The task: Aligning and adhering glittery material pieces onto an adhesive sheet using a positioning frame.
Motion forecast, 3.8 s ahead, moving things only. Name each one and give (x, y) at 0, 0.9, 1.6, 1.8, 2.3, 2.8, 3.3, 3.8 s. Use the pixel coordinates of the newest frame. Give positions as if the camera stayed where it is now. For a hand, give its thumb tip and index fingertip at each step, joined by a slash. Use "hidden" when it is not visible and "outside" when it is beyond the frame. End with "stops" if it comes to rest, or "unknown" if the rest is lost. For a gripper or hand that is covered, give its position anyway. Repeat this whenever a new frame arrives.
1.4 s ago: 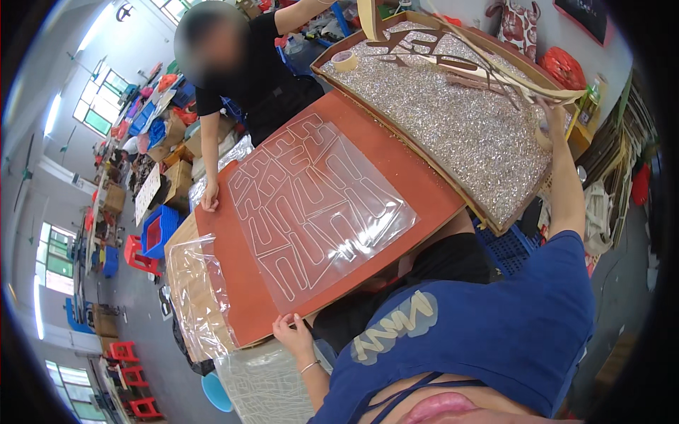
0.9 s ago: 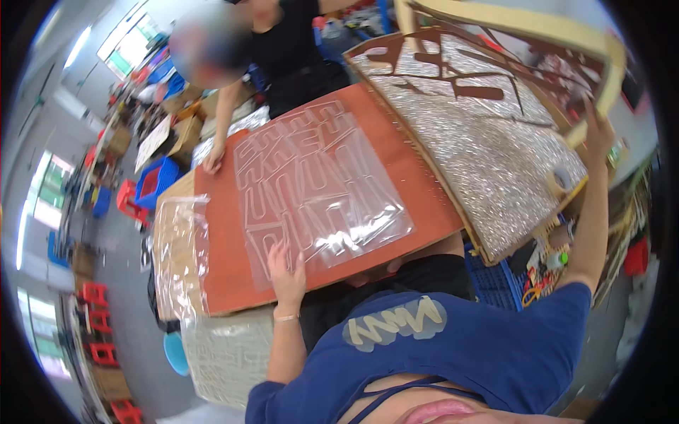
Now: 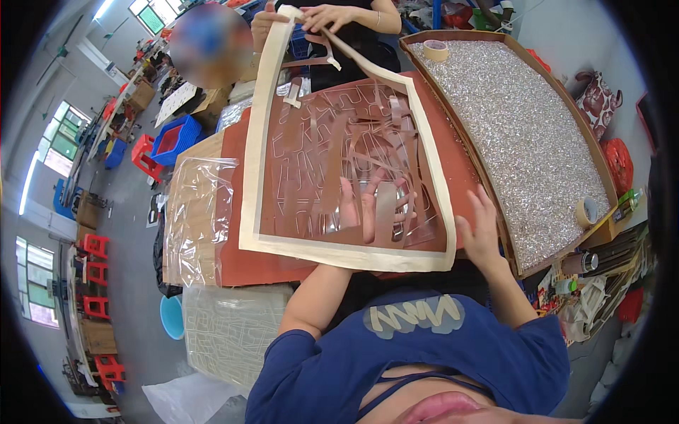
brown cut-out positioning frame with cream tape border: (342, 159) (337, 173) (341, 161) (343, 168) (350, 167) (354, 172) (357, 185) (362, 195)
left hand: (342, 176)/(389, 167) (245, 229)/(265, 202) (238, 213)/(241, 181) (272, 233)/(277, 218) (271, 235)/(273, 233) (279, 246)/(276, 247) (276, 255)/(278, 257) (271, 261)/(272, 261)
right hand: (458, 222)/(466, 196) (454, 242)/(453, 209) (484, 194)/(481, 170) (456, 217)/(452, 206) (457, 204)/(456, 196) (461, 209)/(464, 191) (462, 223)/(459, 213) (466, 229)/(460, 224)

